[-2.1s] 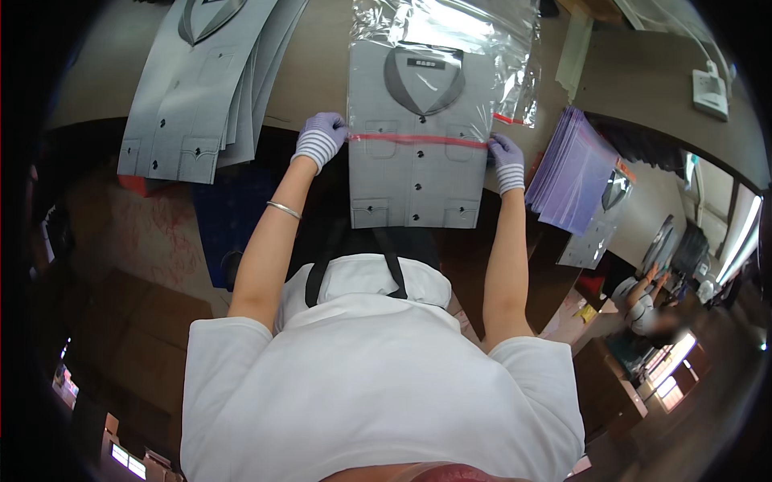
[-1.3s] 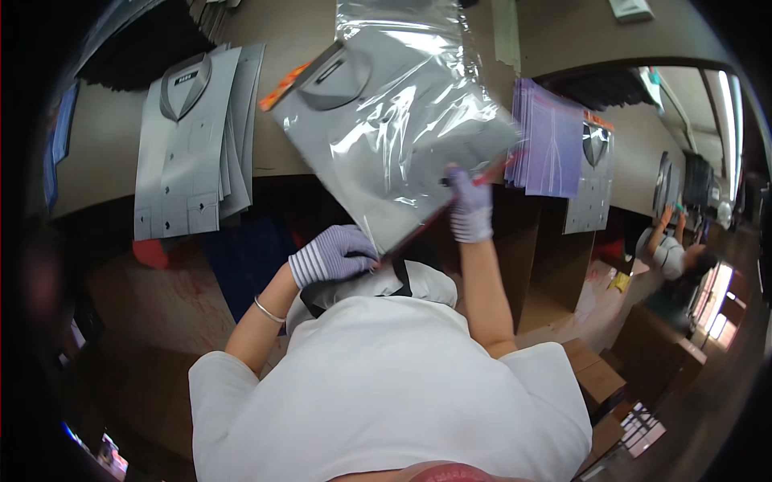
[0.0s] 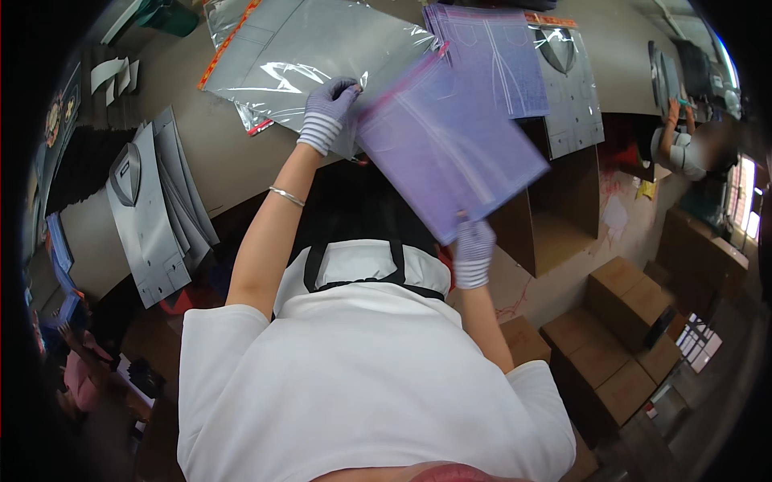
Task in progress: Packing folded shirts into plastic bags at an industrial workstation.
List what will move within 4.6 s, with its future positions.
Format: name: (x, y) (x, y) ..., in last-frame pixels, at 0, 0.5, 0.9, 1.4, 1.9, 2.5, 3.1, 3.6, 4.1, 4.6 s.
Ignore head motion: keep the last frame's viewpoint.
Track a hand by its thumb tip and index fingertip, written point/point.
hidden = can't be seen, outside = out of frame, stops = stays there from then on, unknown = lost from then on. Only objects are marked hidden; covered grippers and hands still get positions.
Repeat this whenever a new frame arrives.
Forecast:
gray folded paper shirt: (316, 70) (324, 114) (318, 123) (308, 132) (299, 99) (305, 81) (610, 111) (568, 77) stops
clear plastic bag with orange header: (316, 70) (316, 119) (309, 129) (299, 139) (291, 103) (308, 81) (612, 111) (566, 76) stops
purple paper trousers: (452, 147) (316, 87) (318, 98) (311, 104) (302, 83) (290, 76) (629, 127) (580, 86) stops
gray folded paper shirt: (145, 219) (145, 219) (145, 219) (145, 219) (145, 219) (145, 219) (145, 219) (143, 229) (226, 185) (480, 103)
clear plastic bag with orange header: (175, 106) (175, 106) (175, 106) (175, 106) (175, 106) (175, 106) (175, 106) (175, 106) (175, 106) (290, 45)
red adhesive backing strip: (388, 146) (388, 146) (388, 146) (350, 176) (447, 209) hidden hidden hidden hidden hidden
left hand: (358, 88)/(357, 87) (342, 138)/(343, 134) (298, 193)/(311, 201) (292, 197)/(298, 198) (263, 180)/(280, 162) (232, 173)/(247, 158) (248, 162)/(255, 157) (158, 207)/(152, 204) (128, 121)/(89, 95) (298, 90)/(298, 89)
right hand: (460, 214)/(460, 210) (353, 146)/(353, 139) (337, 200)/(332, 189) (374, 175)/(374, 166) (364, 198)/(359, 191) (339, 88)/(347, 74) (596, 81)/(595, 78) (493, 49)/(483, 49) (306, 194)/(311, 141) (502, 204)/(513, 192)

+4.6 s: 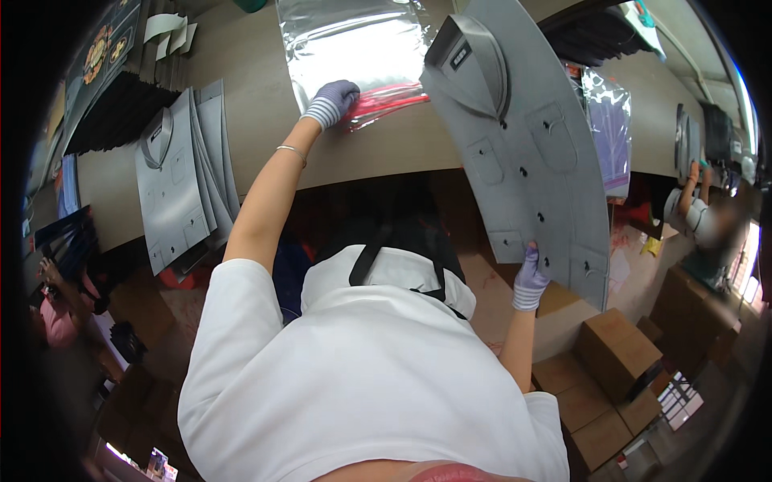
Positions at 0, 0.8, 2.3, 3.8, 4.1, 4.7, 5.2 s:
gray folded paper shirt: (528, 151) (541, 159) (449, 164) (409, 155) (408, 145) (417, 150) (468, 154)
clear plastic bag with orange header: (353, 51) (356, 52) (350, 55) (371, 66) (381, 72) (415, 142) (468, 155)
left hand: (355, 97)/(355, 96) (354, 101)/(356, 98) (313, 112)/(309, 106) (328, 100)/(321, 99) (326, 112)/(323, 113) (363, 232)/(357, 235) (376, 249)/(383, 248)
right hand: (530, 246)/(541, 236) (543, 250)/(559, 242) (483, 245)/(485, 228) (457, 60)/(460, 55) (466, 96)/(467, 92) (469, 234)/(465, 237) (484, 202)/(482, 184)

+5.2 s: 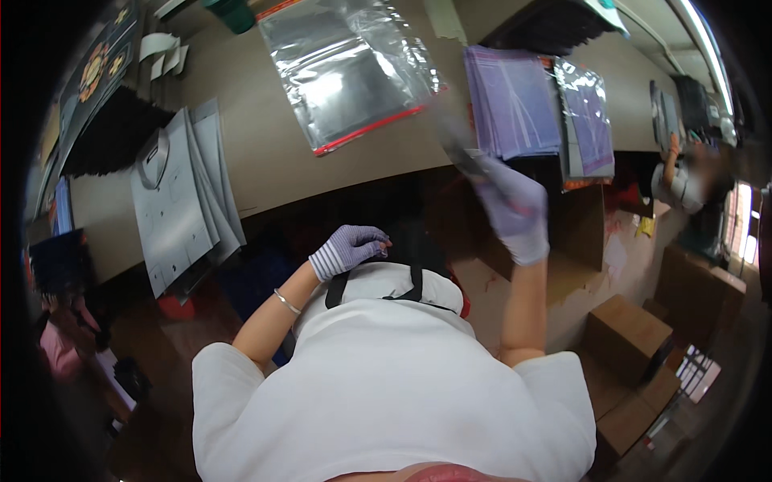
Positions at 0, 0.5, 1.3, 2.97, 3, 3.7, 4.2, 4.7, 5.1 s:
gray folded paper shirt: (458, 142) (377, 106) (391, 88) (355, 134) (359, 131) (348, 103) (528, 108) (599, 112) (579, 111)
clear plastic bag with orange header: (458, 142) (377, 106) (391, 88) (355, 134) (359, 131) (348, 103) (522, 104) (598, 112) (579, 109)
purple paper trousers: (516, 104) (516, 104) (463, 192) (353, 112) (357, 109) (352, 86) (502, 94) hidden hidden
red adhesive backing strip: hidden (441, 166) hidden (532, 195) (565, 205) hidden hidden hidden hidden
left hand: (380, 245)/(387, 244) (388, 162)/(386, 155) (403, 127)/(401, 125) (308, 201)/(317, 205) (307, 200)/(318, 206) (253, 176)/(264, 160) (245, 178)/(256, 166) (247, 193)/(254, 189) (202, 204)/(187, 207)
right hand: (481, 175)/(478, 160) (522, 148)/(506, 166) (468, 259)/(462, 256) (556, 211)/(555, 213) (586, 224)/(584, 228) (435, 136)/(430, 138) (579, 169)/(580, 151) (583, 141)/(583, 132) (558, 139)/(556, 130)

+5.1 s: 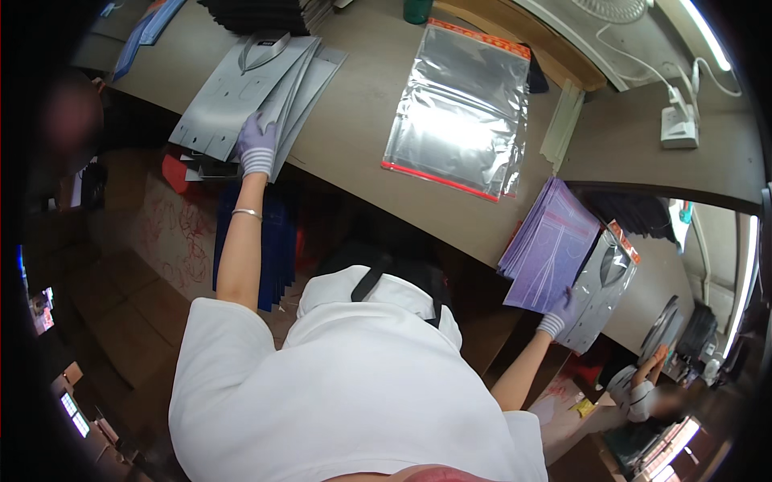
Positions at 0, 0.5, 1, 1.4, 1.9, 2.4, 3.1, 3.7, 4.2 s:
gray folded paper shirt: (239, 99) (260, 20) (451, 157) (521, 240) (515, 255) (519, 279) (488, 239) (441, 263) (456, 256)
clear plastic bag with orange header: (461, 111) (461, 111) (461, 111) (457, 116) (441, 106) (459, 119) (460, 102) (459, 124) (455, 132)
left hand: (271, 122)/(258, 113) (221, 54)/(227, 43) (432, 121)/(446, 67) (428, 165)/(429, 159) (437, 145)/(433, 150) (454, 120)/(453, 120) (459, 80)/(456, 80) (440, 143)/(442, 136) (388, 150)/(388, 145)
right hand: (563, 294)/(568, 287) (426, 252)/(424, 242) (440, 227)/(479, 204) (496, 310)/(499, 304) (490, 348)/(490, 341) (512, 363)/(517, 357) (480, 324)/(486, 322) (493, 334)/(492, 327) (495, 327)/(493, 320)

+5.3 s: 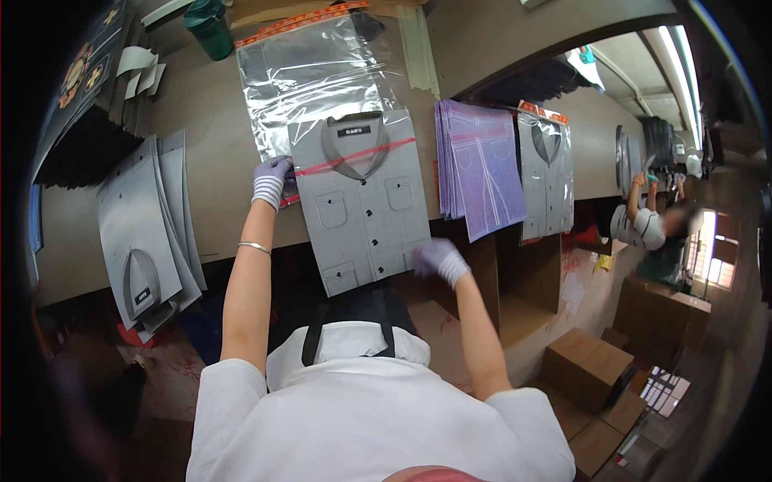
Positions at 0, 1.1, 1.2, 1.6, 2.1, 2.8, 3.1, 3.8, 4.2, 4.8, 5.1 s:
gray folded paper shirt: (364, 202) (350, 216) (345, 220) (353, 225) (431, 165) (371, 132) (385, 130) (381, 150) (385, 158) (346, 198) (337, 199)
clear plastic bag with orange header: (332, 102) (325, 129) (325, 148) (352, 214) (431, 165) (371, 132) (385, 130) (381, 150) (385, 158) (346, 198) (337, 199)
purple paper trousers: (487, 175) (487, 175) (487, 175) (487, 175) (487, 175) (509, 214) (488, 239) (426, 273) (436, 251) (334, 169) (328, 176)
red adhesive backing strip: hidden hidden hidden hidden hidden (377, 227) (377, 227) (377, 227) (377, 227) (377, 227) (322, 266)
left hand: (290, 161)/(292, 160) (288, 203)/(285, 206) (290, 230)/(287, 233) (313, 318)/(309, 317) (346, 321)/(339, 321) (347, 195)/(348, 188) (364, 176)/(365, 174) (341, 182)/(342, 178) (352, 202)/(354, 198) (320, 212)/(320, 207) (295, 264)/(302, 269)
right hand: (415, 256)/(416, 262) (412, 169)/(413, 164) (413, 193)/(415, 188) (418, 281)/(411, 275) (366, 246)/(358, 233) (509, 272)/(508, 268) (473, 297)/(479, 287) (409, 323)/(411, 311) (419, 297)/(419, 284) (384, 255)/(386, 248) (333, 271)/(329, 258)

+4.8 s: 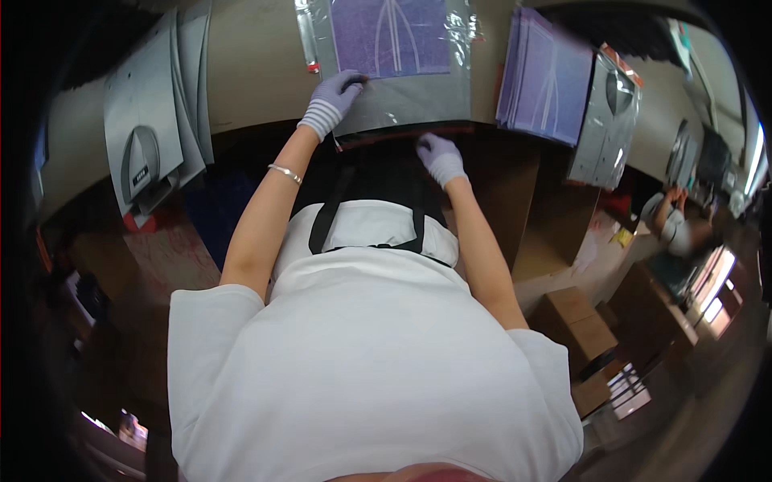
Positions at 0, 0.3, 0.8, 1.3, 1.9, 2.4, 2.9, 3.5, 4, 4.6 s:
gray folded paper shirt: (398, 70) (389, 71) (369, 65) (362, 54) (373, 17) (577, 186) (619, 144) (616, 128) stops
clear plastic bag with orange header: (398, 70) (389, 71) (369, 65) (362, 54) (373, 17) (572, 182) (619, 144) (616, 128) stops
purple paper trousers: (390, 36) (385, 43) (369, 35) (367, 29) outside (575, 188) (626, 155) (623, 140) stops
gray folded paper shirt: (141, 118) (141, 118) (141, 118) (141, 118) (141, 118) (141, 118) (141, 118) (134, 124) (362, 143) (504, 99)
red adhesive backing strip: (408, 135) (348, 146) (399, 132) hidden hidden hidden hidden hidden hidden hidden
left hand: (359, 86)/(360, 82) (317, 141)/(325, 147) (296, 119)/(300, 119) (283, 95)/(316, 98) (249, 75)/(269, 65) (239, 74)/(265, 67) (274, 118)/(279, 111) (153, 107)/(153, 108) (203, 172)/(202, 170) (368, 40)/(370, 38)
right hand: (420, 148)/(423, 142) (359, 153)/(358, 139) (450, 159)/(455, 157) (389, 171)/(385, 161) (428, 58)/(437, 59) (644, 228)/(642, 217) (599, 69)/(595, 64) (461, 119)/(456, 112) (562, 149)/(508, 117) (476, 175)/(498, 164)

